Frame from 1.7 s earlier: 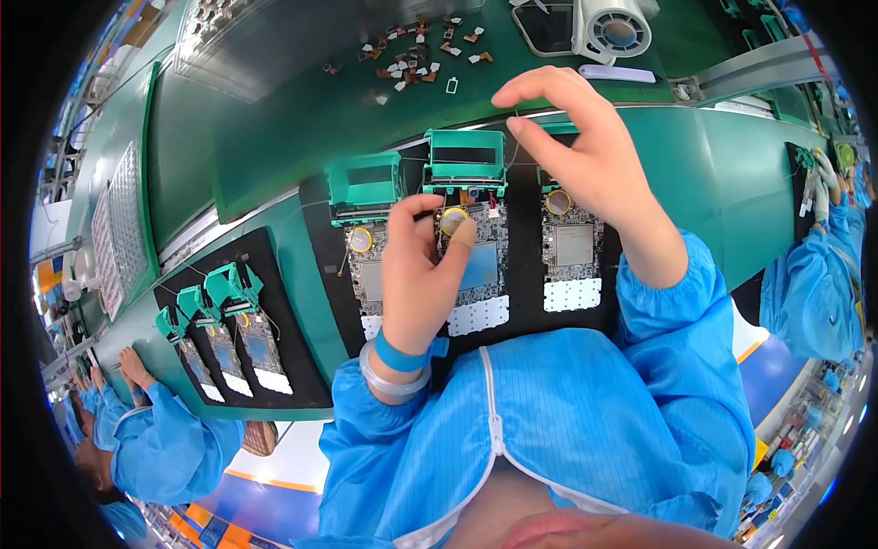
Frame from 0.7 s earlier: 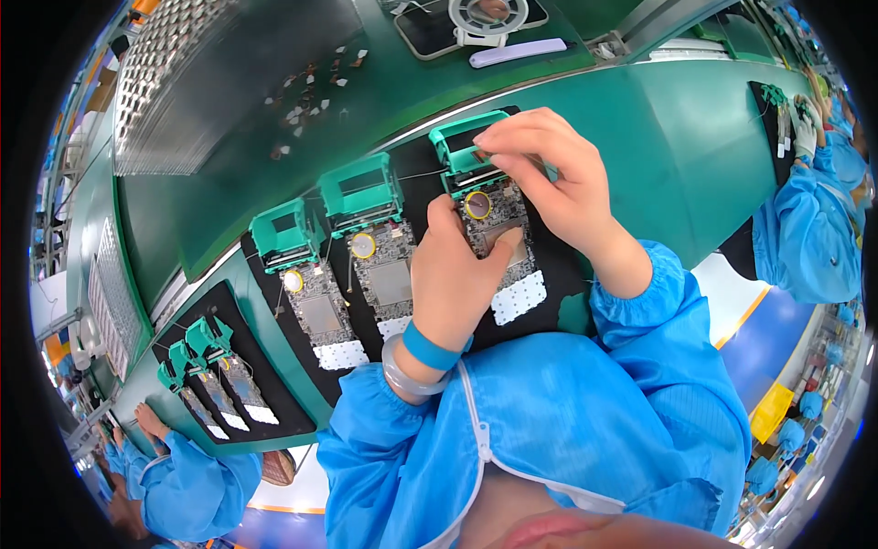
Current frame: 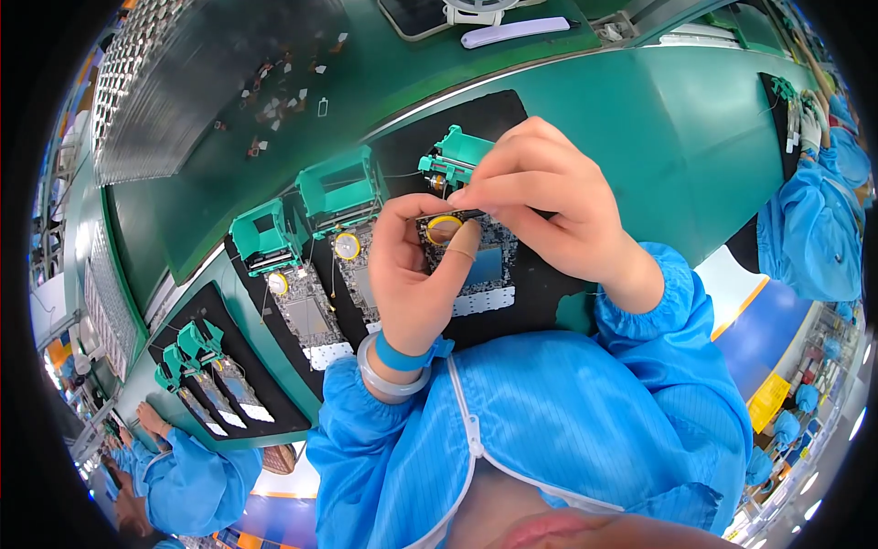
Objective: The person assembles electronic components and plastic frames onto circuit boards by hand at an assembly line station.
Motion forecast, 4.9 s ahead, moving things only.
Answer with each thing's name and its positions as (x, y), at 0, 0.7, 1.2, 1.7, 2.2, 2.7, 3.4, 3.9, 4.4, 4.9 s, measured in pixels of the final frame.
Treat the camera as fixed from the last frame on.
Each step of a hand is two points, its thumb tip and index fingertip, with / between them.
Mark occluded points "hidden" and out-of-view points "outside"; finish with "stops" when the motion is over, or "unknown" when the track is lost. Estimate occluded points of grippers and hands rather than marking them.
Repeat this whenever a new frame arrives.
circuit board with green frame: (295, 291) (295, 291) (295, 291) (295, 291) (295, 291) (603, 198) (640, 170) stops
circuit board with green frame: (355, 251) (355, 251) (355, 251) (355, 251) (355, 251) (656, 177) (689, 153) stops
circuit board with green frame: (476, 233) (474, 233) (471, 236) (473, 222) (455, 242) (696, 179) (713, 166) stops
black foam mat: (398, 240) (398, 240) (398, 240) (398, 240) (398, 240) (623, 198) (669, 184) stops
circuit board with green frame: (187, 398) (187, 398) (187, 398) (187, 398) (187, 398) (187, 398) (197, 383) (204, 393) (205, 386) (203, 385)
circuit board with green frame: (206, 383) (206, 383) (206, 383) (206, 383) (206, 383) (206, 383) (225, 362) (235, 367) (239, 373) (229, 358)
circuit board with green frame: (229, 371) (229, 371) (229, 371) (229, 371) (229, 371) (229, 371) (258, 337) (273, 344) (268, 371) (260, 339)
black foam mat: (226, 371) (226, 371) (226, 371) (226, 371) (226, 371) (226, 371) (241, 351) (253, 355) (253, 364) (248, 345)
small flex cable component: hidden hidden hidden hidden hidden hidden (258, 148) (188, 208) (164, 296) (190, 284)
left hand: (474, 233)/(441, 202) (477, 234)/(444, 206) (474, 232)/(442, 215) (461, 231)/(427, 188) (260, 297)/(258, 294) (386, 285)/(385, 257) (187, 391)/(182, 395) (199, 401)/(190, 396) (180, 388)/(180, 382) (182, 398)/(189, 395)
right hand: (495, 204)/(463, 198) (488, 205)/(461, 197) (497, 222)/(468, 198) (494, 153)/(478, 105) (505, 194)/(489, 151) (541, 220)/(518, 180) (284, 148)/(264, 140) (186, 202)/(187, 201) (158, 288)/(164, 291) (188, 281)/(190, 277)

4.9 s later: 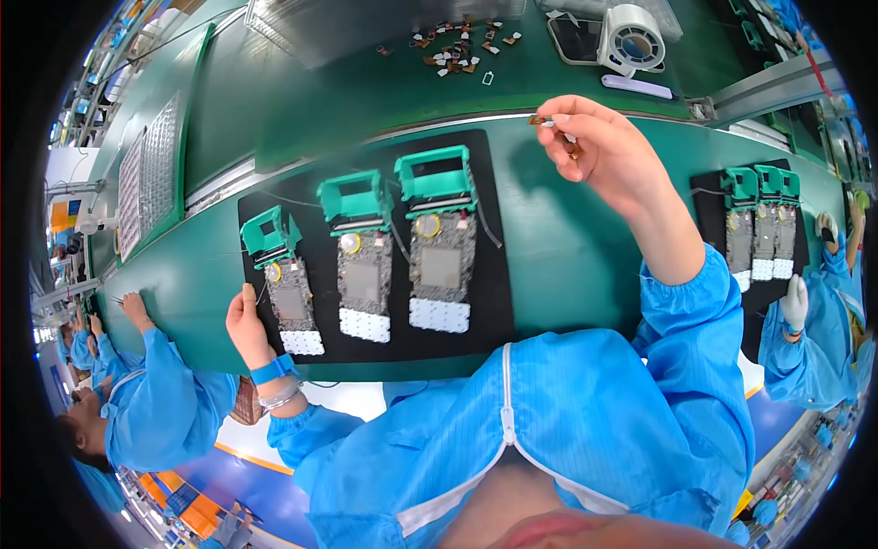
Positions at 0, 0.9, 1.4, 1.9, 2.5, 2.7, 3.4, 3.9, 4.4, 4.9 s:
circuit board with green frame: (284, 281) (305, 276) (268, 264) (262, 265) (261, 266) (266, 257) (255, 270) stops
circuit board with green frame: (361, 255) (305, 295) (305, 295) (305, 295) (305, 295) (305, 295) (383, 273) (316, 272) stops
circuit board with green frame: (440, 240) (510, 261) stops
small flex cable component: (540, 121) (261, 229) (265, 239) (261, 242) (265, 244) hidden hidden hidden hidden hidden
small flex cable component: (572, 148) (287, 215) hidden hidden (289, 223) (307, 165) (347, 214) (318, 242) (322, 245) (329, 250)
left hand: (246, 287)/(255, 288) (316, 274)/(297, 262) (288, 257)/(277, 238) (284, 260)/(273, 241) (276, 252)/(265, 242) (263, 245)/(257, 230) (404, 283)/(374, 250) (352, 273)/(335, 239) (348, 272)/(332, 239) (341, 263)/(327, 245)
right hand: (556, 116)/(536, 116) (264, 225)/(256, 214) (280, 235)/(262, 233) (278, 240)/(258, 237) (283, 247)/(260, 220) (296, 188)/(277, 160) (350, 209)/(354, 202) (342, 238)/(320, 231) (343, 244)/(320, 238) (363, 259)/(315, 240)

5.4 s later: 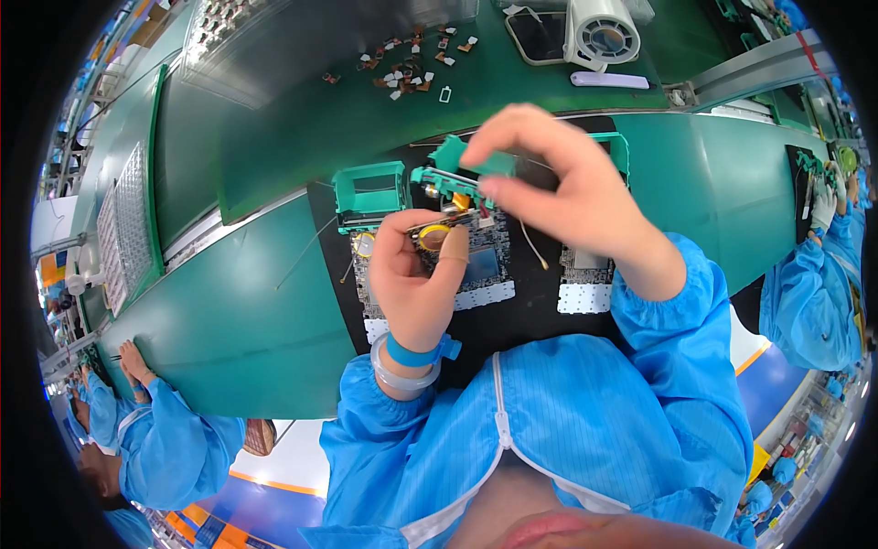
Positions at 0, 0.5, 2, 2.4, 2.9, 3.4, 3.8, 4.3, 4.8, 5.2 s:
circuit board with green frame: (471, 226) (492, 227) (517, 232) stops
small flex cable component: hidden (447, 86) (609, 160) (606, 203) (609, 202) (613, 203) (621, 206) (622, 215) (625, 209) hidden
left hand: (465, 232)/(440, 212) (462, 211)/(442, 192) (599, 226)/(587, 195) (599, 233)/(586, 204) (603, 234)/(592, 200) (608, 233)/(597, 200) (613, 234)/(602, 198) (614, 231)/(598, 211) (611, 235)/(592, 203) (609, 228)/(587, 190)
right hand: (495, 182)/(475, 157) (449, 76)/(463, 68) (616, 167)/(614, 151) (618, 201)/(615, 195) (619, 203)/(616, 193) (625, 203)/(621, 194) (633, 207)/(630, 199) (633, 227)/(625, 190) (636, 217)/(636, 185) (607, 167)/(607, 129)

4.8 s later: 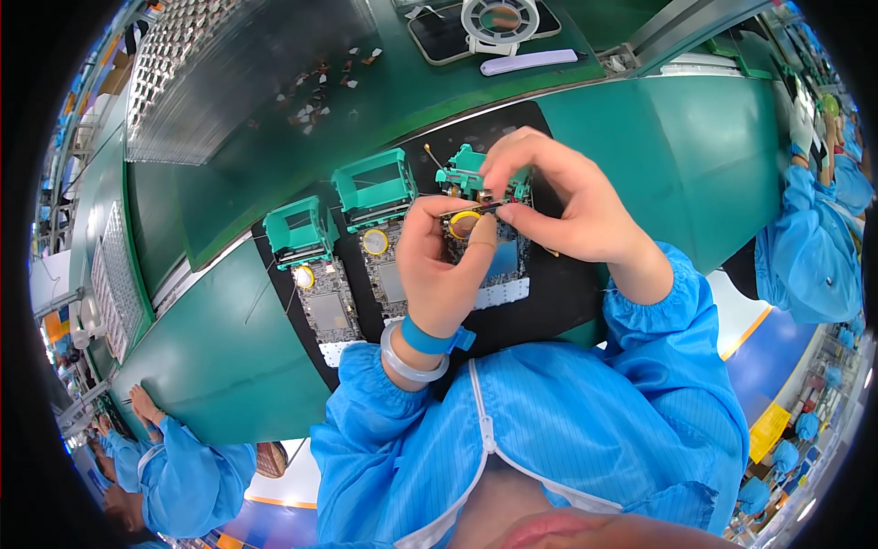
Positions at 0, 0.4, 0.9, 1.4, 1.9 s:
circuit board with green frame: (320, 281) (320, 281) (320, 281) (493, 226) (608, 189)
circuit board with green frame: (386, 246) (386, 246) (386, 246) (568, 205) hidden
circuit board with green frame: (494, 226) (508, 218) (503, 210) (635, 189) hidden
black foam mat: (421, 247) (421, 247) (421, 247) (552, 218) (595, 197)
left hand: (493, 230)/(463, 203) (510, 220)/(484, 186) (298, 270)/(270, 246) (471, 254)/(432, 190) (550, 193)/(553, 156)
right hand: (513, 207)/(493, 176) (500, 158)/(491, 120) (488, 160)/(486, 122) (635, 159)/(634, 120) (413, 11)/outside

